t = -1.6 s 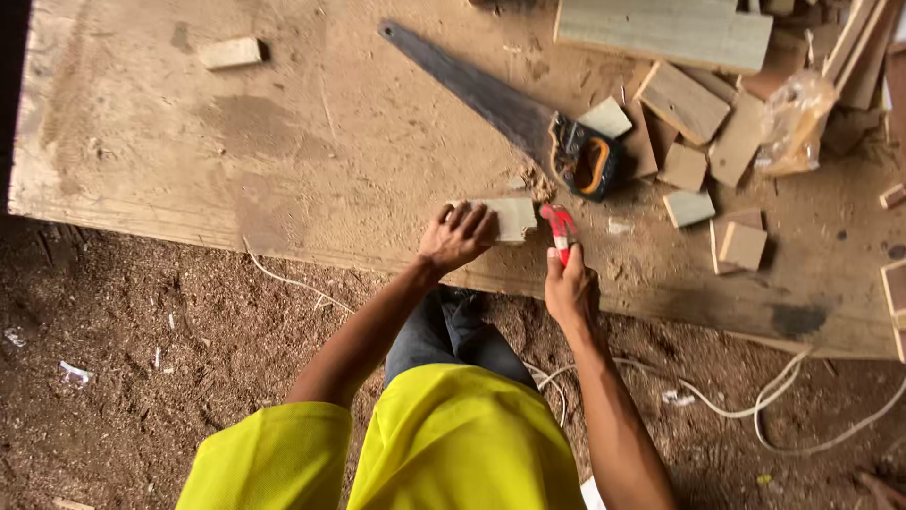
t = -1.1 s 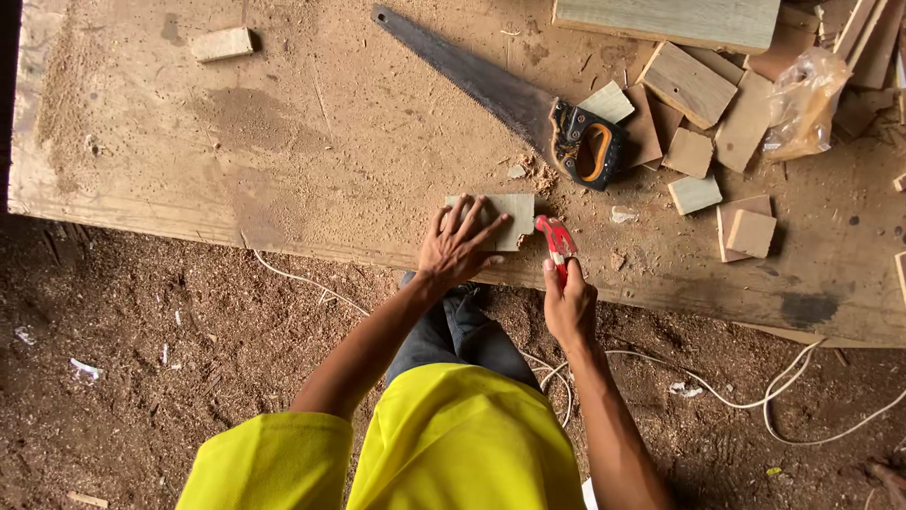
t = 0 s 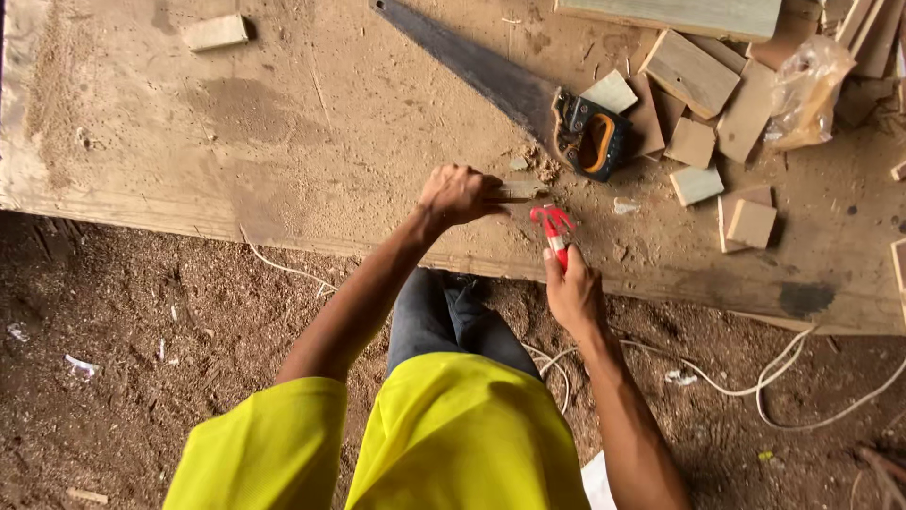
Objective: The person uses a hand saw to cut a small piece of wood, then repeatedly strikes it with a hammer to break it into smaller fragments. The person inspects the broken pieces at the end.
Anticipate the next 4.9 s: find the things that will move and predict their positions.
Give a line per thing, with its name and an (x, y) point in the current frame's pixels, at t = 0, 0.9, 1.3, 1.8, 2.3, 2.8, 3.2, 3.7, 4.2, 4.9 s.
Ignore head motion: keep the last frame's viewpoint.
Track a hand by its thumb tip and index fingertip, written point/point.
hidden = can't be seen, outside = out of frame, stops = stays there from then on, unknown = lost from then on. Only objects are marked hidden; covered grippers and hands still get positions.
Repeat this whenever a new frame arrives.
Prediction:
red claw hammer: (561, 251) (566, 212) (568, 212) (579, 213) (543, 231) (550, 209) (545, 207) (550, 194) (546, 190) (533, 200)
left hand: (503, 216)/(489, 203) (498, 177)/(480, 187) (500, 187)/(496, 186) (499, 178)/(484, 187) (507, 176)/(489, 178) (511, 185)/(493, 187) (511, 190)/(484, 190) (499, 185)/(478, 200) (514, 193)/(481, 198) (505, 190)/(481, 197)
right hand: (550, 258)/(559, 273) (552, 218)/(561, 219) (555, 205)/(557, 217) (559, 217)/(564, 223) (539, 224)/(541, 226) (541, 198)/(548, 207) (540, 208)/(544, 214) (538, 203)/(538, 209) (545, 197)/(546, 205) (536, 201)/(534, 207)

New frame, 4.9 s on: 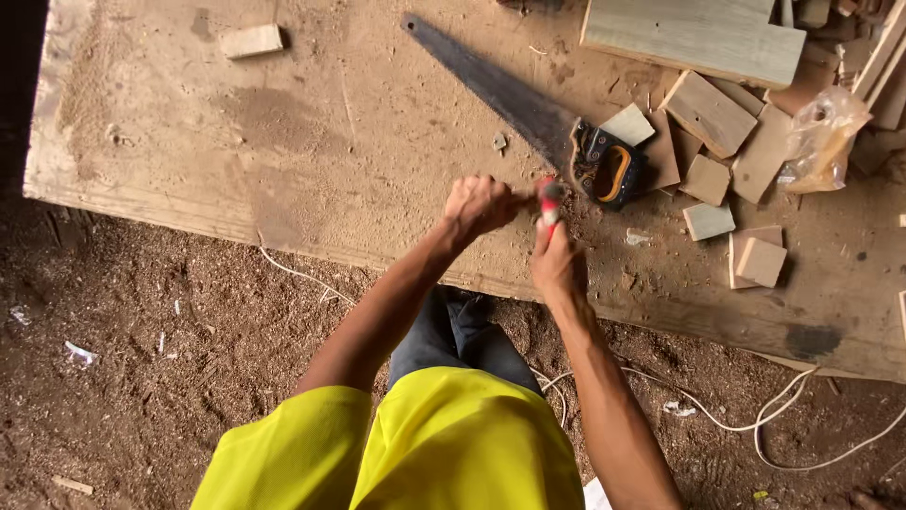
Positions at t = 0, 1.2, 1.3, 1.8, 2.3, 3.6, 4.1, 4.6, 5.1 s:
red claw hammer: (549, 217) (558, 233) (578, 220) (595, 238) (562, 296) (566, 258) (576, 282) (565, 277) (540, 338)
small notched wood block: (515, 200) (510, 220) (508, 223) (508, 232) (495, 202) (501, 239) (500, 238) (494, 254) (496, 286)
left hand: (519, 204)/(494, 208) (506, 240)/(504, 219) (511, 240)/(507, 213) (493, 250)/(496, 222) (486, 179)/(455, 162) (521, 204)/(504, 166) (529, 218)/(517, 182) (519, 257)/(536, 214) (534, 273)/(527, 257)
right hand: (552, 218)/(550, 223) (563, 239)/(555, 254) (580, 222)/(570, 234) (588, 246)/(577, 250) (547, 304)/(559, 294) (558, 264)/(560, 268) (560, 280)/(560, 272) (555, 278)/(559, 269) (532, 346)/(536, 337)

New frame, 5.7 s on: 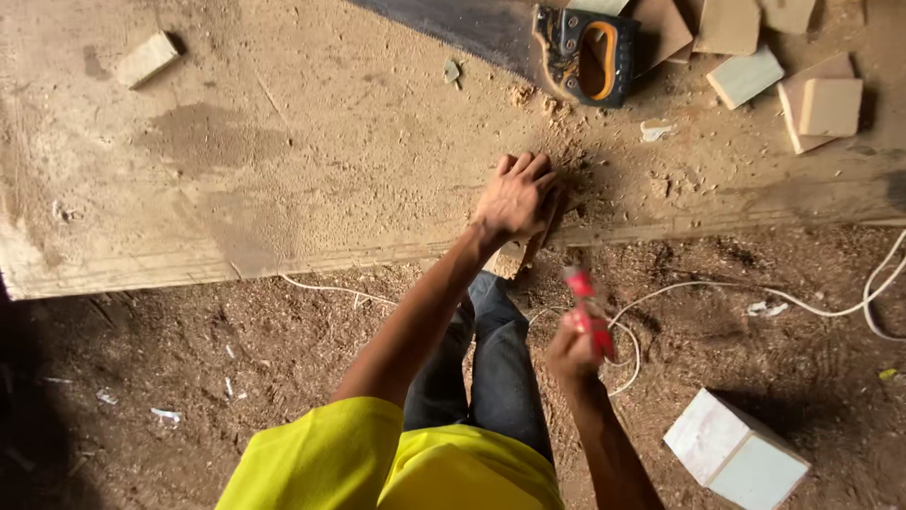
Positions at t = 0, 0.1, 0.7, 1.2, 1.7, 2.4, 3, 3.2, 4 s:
red claw hammer: (587, 322) (548, 304) (567, 305) (586, 331) (552, 319) (534, 311) (566, 321) (530, 305) (516, 309)
left hand: (557, 202)/(554, 179) (557, 201)/(554, 183) (547, 212)/(554, 179) (560, 214)/(548, 209) (556, 210)/(559, 193) (563, 214)/(562, 198) (555, 208)/(555, 193) (558, 214)/(559, 201) (547, 213)/(548, 194)
right hand: (567, 299)/(566, 298) (545, 314)/(547, 319) (554, 307)/(561, 303) (555, 319)/(557, 318) (537, 305)/(540, 293) (528, 313)/(528, 319) (535, 330)/(538, 335) (522, 315)/(524, 319) (508, 317)/(513, 317)

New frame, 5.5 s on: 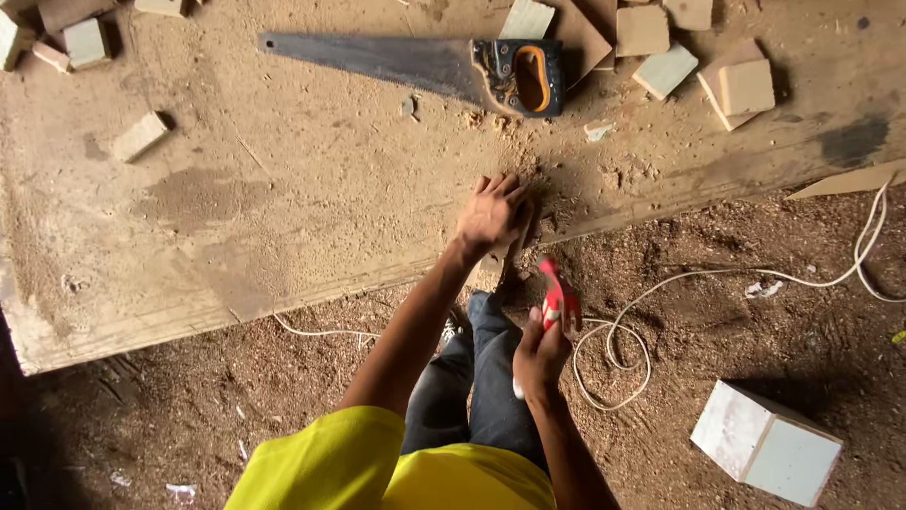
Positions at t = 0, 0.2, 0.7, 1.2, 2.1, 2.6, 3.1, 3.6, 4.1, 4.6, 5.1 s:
red claw hammer: (552, 313) (525, 304) (522, 314) (557, 315) (583, 254) (520, 290) (522, 263) (546, 264) (512, 261) (528, 245) (545, 262)
small notched wood block: (501, 249) (502, 245) (501, 242) (497, 242) (468, 228) (468, 240) (469, 227) (472, 226) (472, 223) (476, 218) (483, 221)
left hand: (529, 211)/(525, 199) (528, 205)/(524, 196) (538, 204)/(537, 188) (516, 188)/(511, 178) (431, 196)/(427, 198) (437, 198)/(431, 199) (440, 195)/(436, 196) (441, 193)/(437, 195) (443, 193)/(441, 199) (442, 187)/(438, 188) (447, 190)/(443, 196)
right hand: (541, 314)/(546, 305) (516, 308)/(520, 310) (519, 317)/(520, 316) (547, 313)/(540, 335) (547, 263)/(549, 271) (517, 270)/(527, 272) (506, 269)/(524, 278) (508, 265)/(513, 266) (509, 263)/(517, 266) (515, 260)/(525, 265) (518, 267)/(523, 264)

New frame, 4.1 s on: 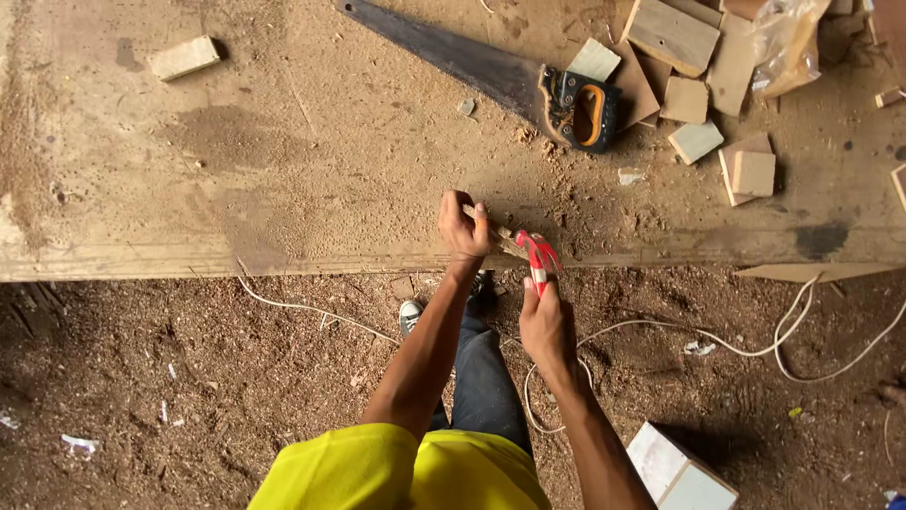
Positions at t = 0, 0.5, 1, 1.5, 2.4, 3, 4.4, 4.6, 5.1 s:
red claw hammer: (539, 278) (556, 266) (577, 284) (536, 268) (564, 267) (571, 270) (548, 332) (537, 333) (541, 326)
small notched wood block: (498, 235) (504, 231) (506, 235) (500, 224) (506, 230) (507, 230) (525, 248) (525, 253) (517, 255)
left hand: (481, 200)/(471, 205) (481, 195)/(472, 194) (481, 198)/(471, 203) (483, 192)/(470, 195) (483, 195)/(470, 196) (483, 193)/(472, 192) (558, 215)/(559, 204) (551, 220)/(557, 204) (552, 215)/(549, 207)
right hand: (540, 279)/(541, 283) (543, 277)/(546, 284) (553, 285)/(552, 282) (530, 276)/(532, 288) (540, 262)/(546, 269) (553, 275)/(554, 280) (559, 319)/(539, 326) (551, 317)/(537, 329) (551, 303)/(538, 318)

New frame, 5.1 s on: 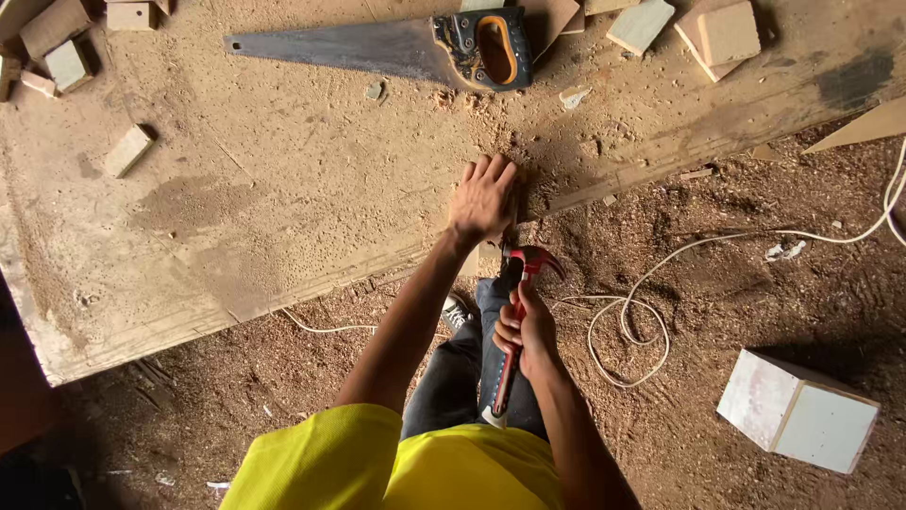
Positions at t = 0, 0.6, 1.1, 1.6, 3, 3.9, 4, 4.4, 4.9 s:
red claw hammer: (520, 309) (557, 306) (572, 301) (513, 232) (484, 238) (533, 221) (513, 229) (520, 237) (484, 233)
small notched wood block: (491, 239) (496, 239) (465, 209) (454, 206) (457, 199) (474, 195) (474, 195) (469, 209) (455, 197)
left hand: (516, 187)/(513, 179) (516, 206)/(502, 164) (441, 156)/(433, 138) (411, 186)/(418, 188) (430, 185)/(429, 188) (433, 184)/(437, 187) (436, 183)/(441, 186) (429, 182)/(434, 187) (428, 184)/(425, 187)
right hand: (528, 282)/(514, 302) (548, 289)/(548, 310) (563, 295)/(561, 312) (487, 243)/(500, 239) (481, 244)/(495, 238) (502, 229)/(515, 230) (505, 240)/(518, 241) (501, 235)/(516, 238) (483, 234)/(491, 228)

